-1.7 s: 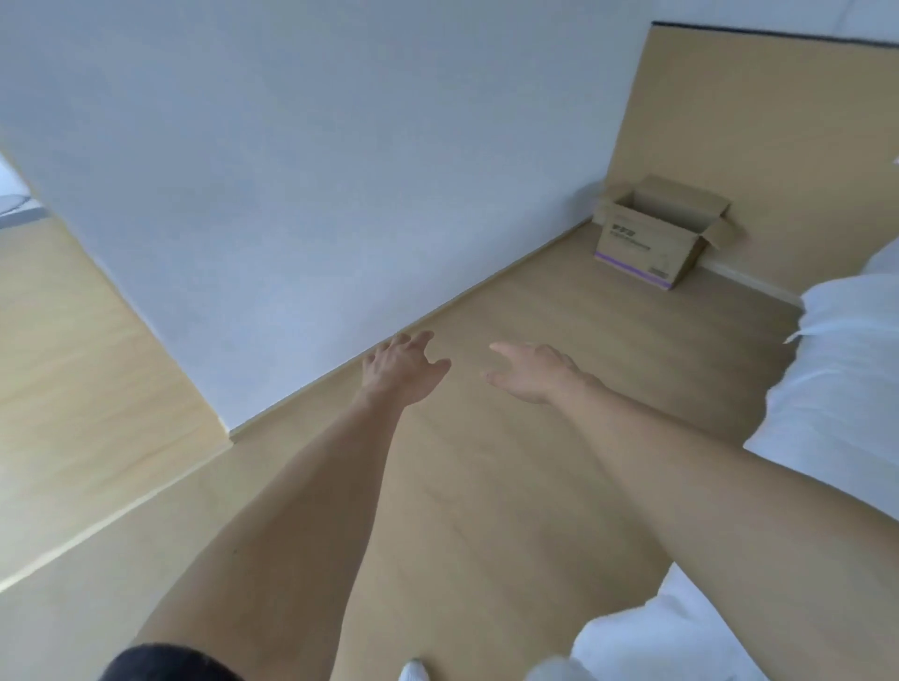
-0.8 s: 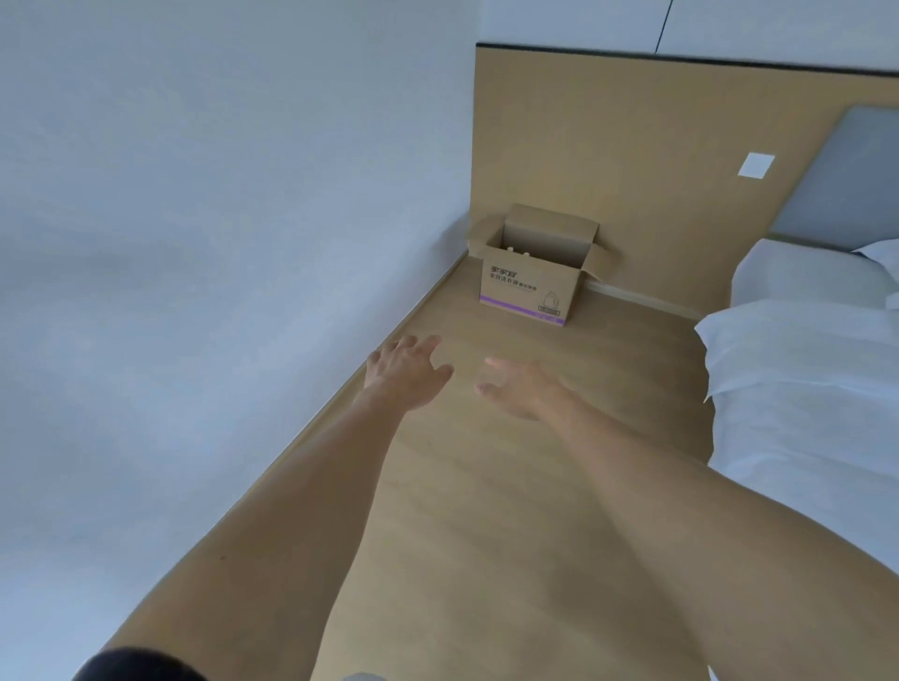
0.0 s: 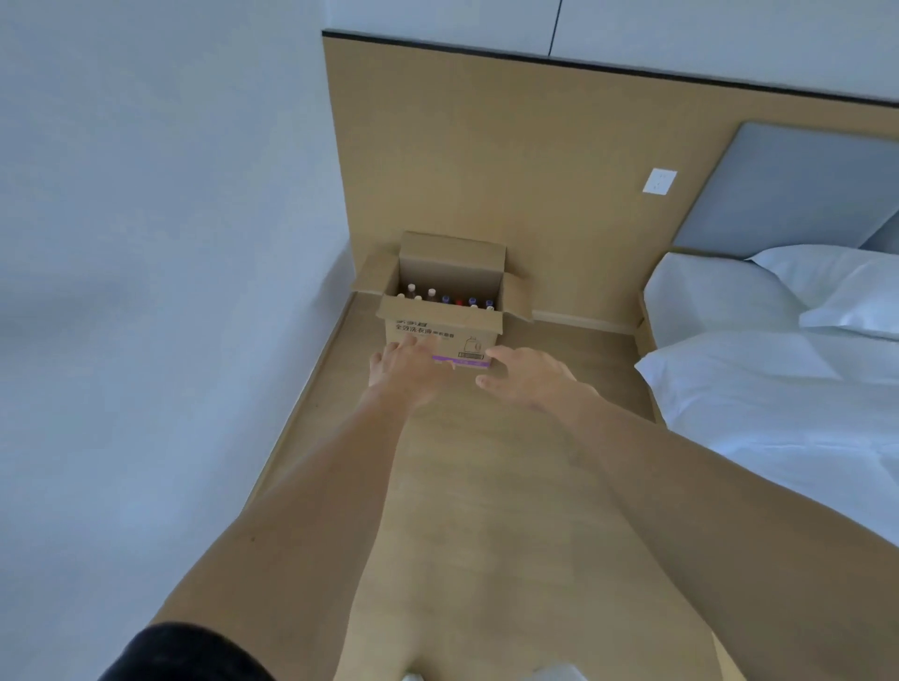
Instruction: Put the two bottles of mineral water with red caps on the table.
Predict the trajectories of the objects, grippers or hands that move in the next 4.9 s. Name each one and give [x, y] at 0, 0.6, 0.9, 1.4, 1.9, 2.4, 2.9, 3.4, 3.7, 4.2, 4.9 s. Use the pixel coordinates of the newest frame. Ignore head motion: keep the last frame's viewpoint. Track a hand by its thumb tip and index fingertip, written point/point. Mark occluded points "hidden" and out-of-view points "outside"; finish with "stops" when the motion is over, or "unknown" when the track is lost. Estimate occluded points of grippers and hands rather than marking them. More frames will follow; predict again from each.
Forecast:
red-capped water bottle: hidden hidden hidden hidden [409, 233] hidden hidden hidden hidden [422, 333] [429, 339]
red-capped water bottle: hidden hidden hidden [414, 311] [414, 311] [414, 311] [414, 311] [413, 316] [431, 320] [443, 326] [444, 327]
left hand: [443, 364]/[438, 341] [430, 241]/[427, 231] [427, 198]/[422, 191] [444, 179]/[444, 175] [443, 209]/[444, 207] [422, 267]/[418, 266] [403, 304]/[402, 299] [397, 307]/[397, 309] [407, 307]/[408, 308] [415, 322]/[429, 317] [426, 326]/[433, 323]
right hand: [478, 375]/[490, 351] [451, 254]/[460, 250] [450, 214]/[457, 214] [452, 185]/[460, 185] [456, 209]/[462, 212] [438, 260]/[440, 261] [417, 311]/[418, 304] [413, 319]/[412, 314] [433, 324]/[430, 317] [445, 330]/[441, 323] [446, 332]/[440, 323]

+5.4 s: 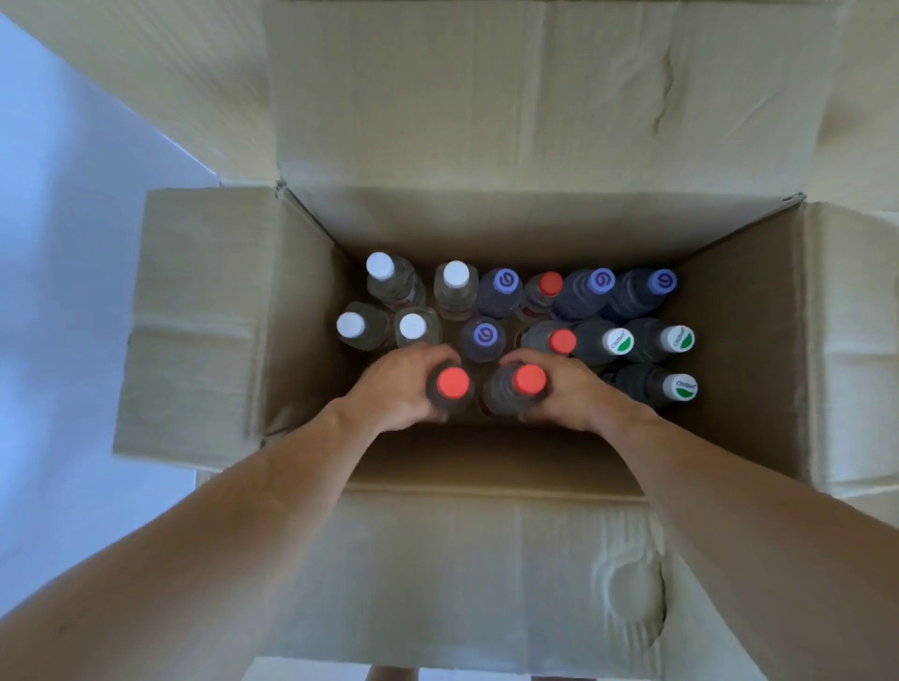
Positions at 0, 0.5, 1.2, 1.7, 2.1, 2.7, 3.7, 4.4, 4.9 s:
red-capped water bottle: [448, 386] [455, 280] hidden hidden hidden hidden hidden hidden hidden
red-capped water bottle: [515, 388] [624, 292] hidden hidden hidden hidden hidden hidden hidden
left hand: [448, 421]/[459, 367] [498, 185]/[501, 217] unknown
right hand: [520, 421]/[502, 362] [673, 258]/[601, 230] unknown

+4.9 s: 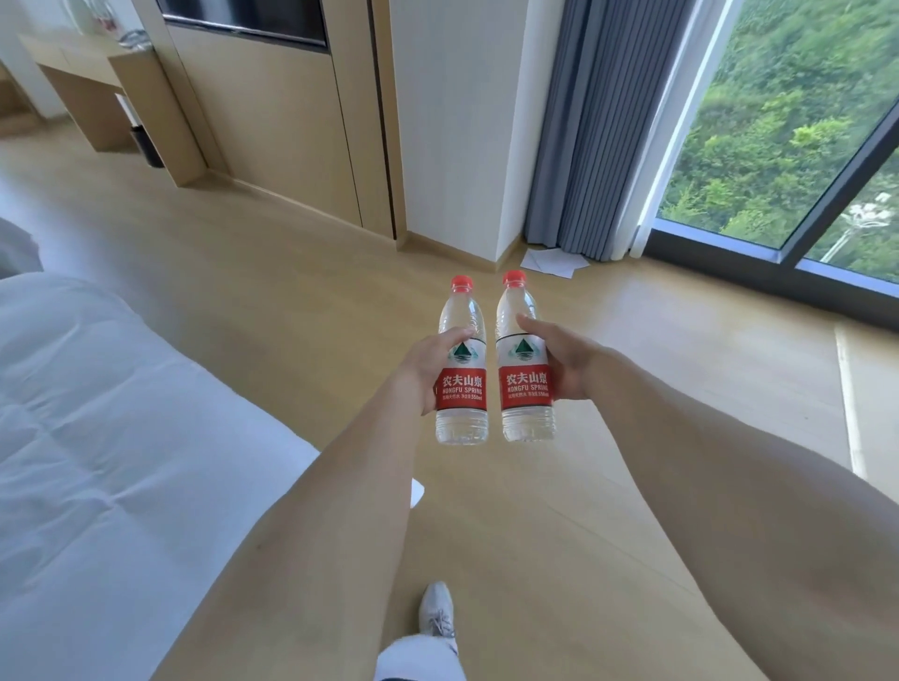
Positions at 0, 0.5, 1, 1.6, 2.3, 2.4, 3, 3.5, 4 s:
red-capped water bottle: [461, 364] [405, 237] [372, 183] [298, 153] [199, 115] [191, 114] [143, 88] [85, 78] [48, 62]
red-capped water bottle: [523, 359] [454, 233] [405, 174] [325, 136] [227, 104] [218, 103] [166, 84] [111, 72] [72, 57]
left hand: [480, 336]/[480, 351] [415, 211]/[418, 230] [378, 159]/[377, 181] [297, 129]/[298, 149] [194, 94]/[201, 114] [186, 94]/[192, 113] [135, 69]/[144, 87] [80, 59]/[89, 77] [42, 44]/[53, 62]
right hand: [510, 319]/[497, 353] [440, 200]/[438, 231] [389, 150]/[390, 176] [307, 114]/[310, 141] [208, 86]/[214, 110] [200, 86]/[205, 108] [147, 65]/[156, 87] [92, 55]/[103, 76] [56, 39]/[65, 57]

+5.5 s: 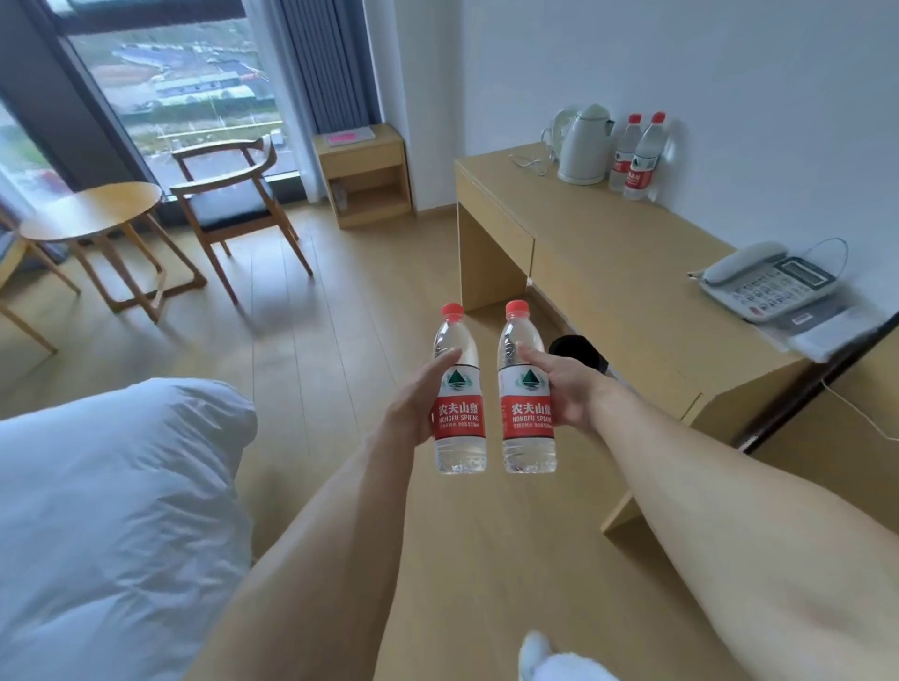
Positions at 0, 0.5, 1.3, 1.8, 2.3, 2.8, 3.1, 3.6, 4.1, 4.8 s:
red-capped water bottle: [457, 392] [465, 272] [546, 188] [597, 171] [636, 174] [655, 177] [657, 177] [653, 162] stops
red-capped water bottle: [524, 390] [513, 264] [566, 177] [615, 163] [662, 164] [675, 168] [672, 168] [667, 155] stops
left hand: [467, 355]/[466, 371] [475, 237]/[471, 255] [553, 160]/[550, 174] [605, 149]/[609, 154] [637, 165]/[645, 158] [647, 172]/[663, 161] [646, 171]/[664, 163] [668, 140]/[678, 131] [670, 138]/[681, 129] [672, 135]/[688, 123]
right hand: [511, 346]/[501, 374] [505, 232]/[501, 262] [568, 158]/[566, 187] [625, 154]/[627, 179] [664, 165]/[679, 173] [669, 181]/[691, 180] [666, 180]/[690, 179] [676, 165]/[696, 157] stops

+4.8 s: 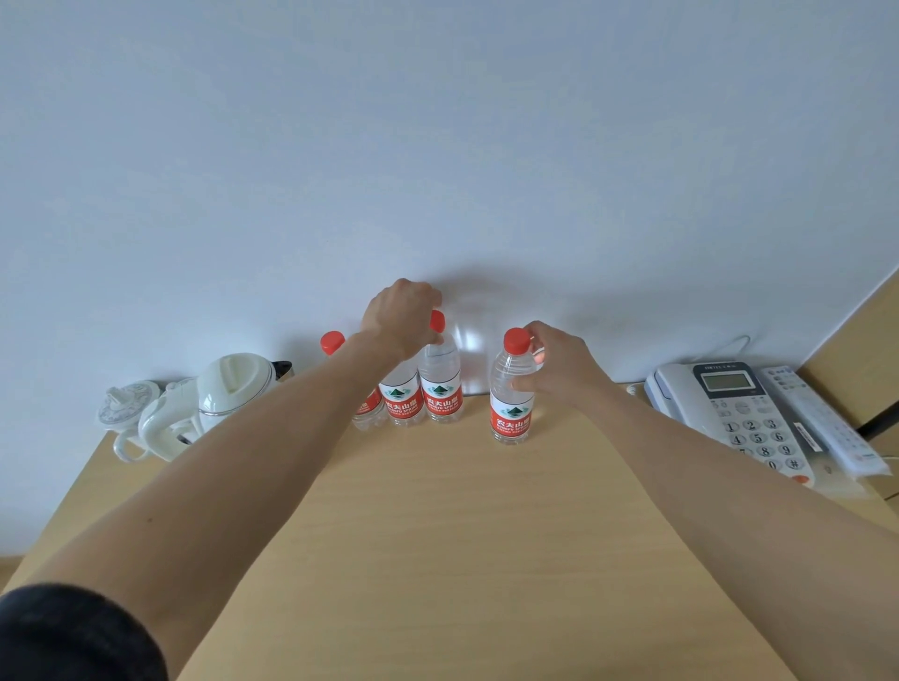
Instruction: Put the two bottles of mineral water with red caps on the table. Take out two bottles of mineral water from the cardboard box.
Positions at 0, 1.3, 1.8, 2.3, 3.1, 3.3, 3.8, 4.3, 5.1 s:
red-capped water bottle: [513, 390] [479, 364] [477, 366] [479, 379] hidden hidden hidden hidden hidden
left hand: [439, 335]/[432, 300] [427, 323]/[416, 303] [421, 295]/[412, 283] [525, 279]/[517, 264] outside outside unknown
right hand: [511, 382]/[518, 346] [479, 357]/[497, 329] [483, 358]/[500, 326] [616, 344]/[631, 321] outside outside unknown

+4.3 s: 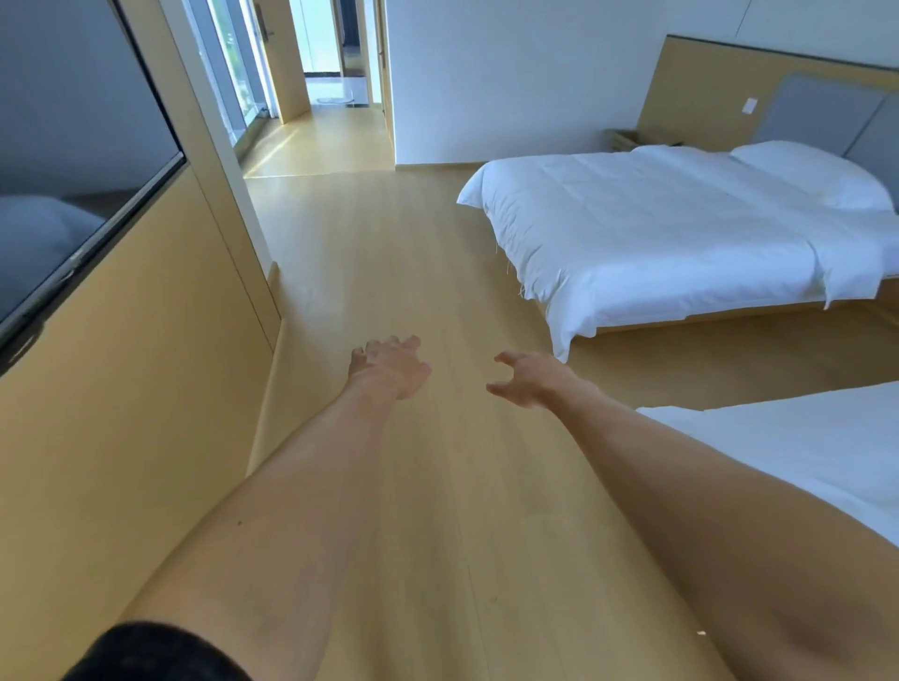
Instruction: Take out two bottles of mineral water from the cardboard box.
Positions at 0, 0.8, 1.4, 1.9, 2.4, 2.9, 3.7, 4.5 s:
left hand: [423, 362]/[412, 341] [452, 224]/[445, 213] [426, 182]/[421, 176] [408, 153]/[406, 149] [415, 125]/[411, 122] [418, 115]/[415, 111] [415, 94]/[414, 91] [438, 81]/[439, 80]
right hand: [488, 382]/[497, 354] [481, 232]/[486, 223] [449, 188]/[456, 183] [428, 156]/[436, 154] [430, 131]/[436, 131] [430, 119]/[434, 119] [427, 98]/[433, 97] [445, 84]/[450, 85]

